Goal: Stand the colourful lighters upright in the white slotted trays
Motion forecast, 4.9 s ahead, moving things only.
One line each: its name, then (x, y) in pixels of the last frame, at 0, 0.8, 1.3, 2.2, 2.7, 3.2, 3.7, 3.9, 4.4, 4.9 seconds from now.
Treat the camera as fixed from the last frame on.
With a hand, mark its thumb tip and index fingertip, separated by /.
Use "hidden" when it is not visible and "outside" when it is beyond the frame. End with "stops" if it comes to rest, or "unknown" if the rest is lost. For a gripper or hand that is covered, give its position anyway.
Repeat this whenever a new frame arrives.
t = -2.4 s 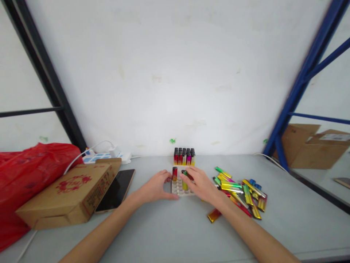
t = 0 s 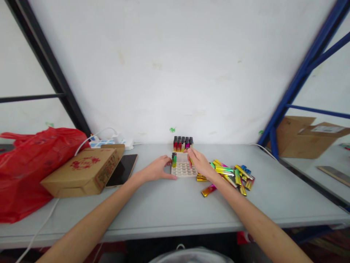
green and gold lighter: (190, 159) (174, 161) (174, 164) (174, 164) (174, 164) (174, 164) (174, 164) (174, 164) (174, 164) hidden
silver and gold lighter: hidden hidden hidden (216, 153) (200, 148) (194, 152) (194, 154) (194, 155) (182, 161) (174, 166)
right hand: (187, 149)/(185, 157) (172, 162)/(177, 162) (211, 158)/(212, 157) (214, 156)/(215, 157) (199, 147)/(206, 147) (189, 151)/(192, 158) (189, 152)/(195, 162) (186, 153)/(190, 160) (177, 162)/(182, 169) (174, 169)/(181, 172)

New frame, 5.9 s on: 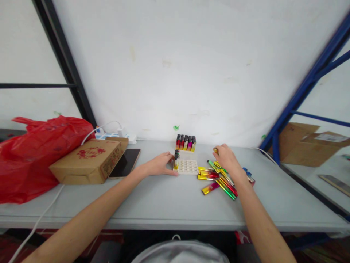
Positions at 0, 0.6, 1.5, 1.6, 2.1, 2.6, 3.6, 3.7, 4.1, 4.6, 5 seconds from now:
green and gold lighter: (215, 150) (192, 149) (197, 157) (196, 156) (191, 157) (179, 166) (173, 164) stops
red and gold lighter: hidden hidden hidden hidden hidden hidden (207, 172) (208, 172) (204, 163) (202, 152) (203, 150)
right hand: (214, 152)/(213, 152) (191, 151)/(192, 146) (191, 154)/(196, 162) (189, 154)/(195, 162) (185, 155)/(190, 162) (176, 164)/(180, 169) (206, 166)/(207, 167) (208, 171)/(208, 170) (204, 167)/(206, 166) (198, 147)/(202, 154) (198, 144)/(202, 156)

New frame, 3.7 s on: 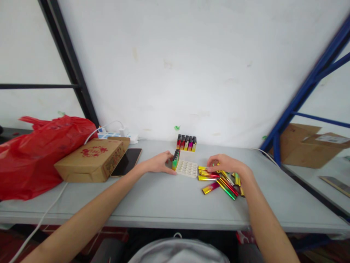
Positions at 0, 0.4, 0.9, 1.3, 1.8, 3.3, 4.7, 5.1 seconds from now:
red and gold lighter: (209, 172) (204, 163) (203, 152) (204, 150) (201, 153) (182, 156) stops
green and gold lighter: hidden hidden hidden hidden hidden (211, 162) (200, 156) (195, 155)
right hand: (208, 171)/(208, 170) (205, 167)/(206, 166) (199, 147)/(202, 154) (199, 144)/(203, 156) (194, 148)/(199, 159) (207, 156)/(207, 153) (193, 152)/(198, 160) (190, 152)/(191, 158)

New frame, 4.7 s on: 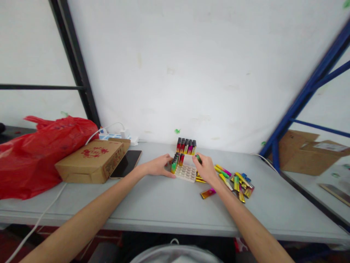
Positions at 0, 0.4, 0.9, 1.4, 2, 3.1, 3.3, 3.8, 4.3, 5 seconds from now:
green and gold lighter: (199, 159) (195, 159) (185, 161) (181, 161) (181, 161) (181, 161) (181, 161) (181, 161) (181, 161) hidden
silver and gold lighter: (204, 179) (204, 179) (204, 179) (204, 179) (204, 179) (197, 160) (195, 158) (196, 160) (188, 166) (180, 164)
right hand: (193, 156)/(197, 164) (189, 156)/(190, 162) (187, 156)/(191, 164) (179, 162)/(182, 164) (207, 177)/(208, 177) (193, 152)/(194, 161) (191, 153)/(190, 161) (189, 157)/(194, 166) (183, 159)/(187, 166) (180, 161)/(182, 165)

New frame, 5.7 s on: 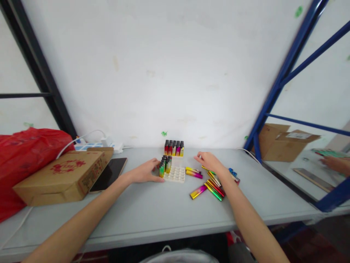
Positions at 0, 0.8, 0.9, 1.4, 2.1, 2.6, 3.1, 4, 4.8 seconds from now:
silver and gold lighter: (193, 170) (193, 168) (193, 165) (190, 154) (183, 162) (185, 160) (180, 164) (171, 170) (170, 170)
right hand: (194, 158)/(196, 160) (197, 172)/(195, 170) (195, 169)/(194, 167) (191, 155)/(191, 155) (179, 154)/(179, 162) (183, 154)/(186, 165) unknown

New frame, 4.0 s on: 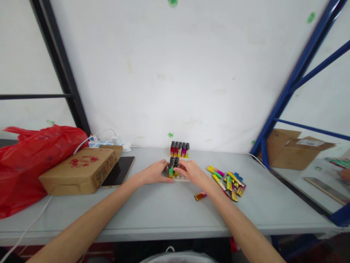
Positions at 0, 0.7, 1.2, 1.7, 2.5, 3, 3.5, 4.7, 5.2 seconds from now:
blue and gold lighter: hidden hidden hidden (234, 170) (191, 159) (191, 166) hidden (173, 173) (173, 173)
right hand: (172, 168)/(178, 172) (220, 164)/(219, 160) (211, 174)/(216, 164) (229, 170)/(232, 169) (189, 153)/(190, 159) (189, 159)/(192, 170) unknown

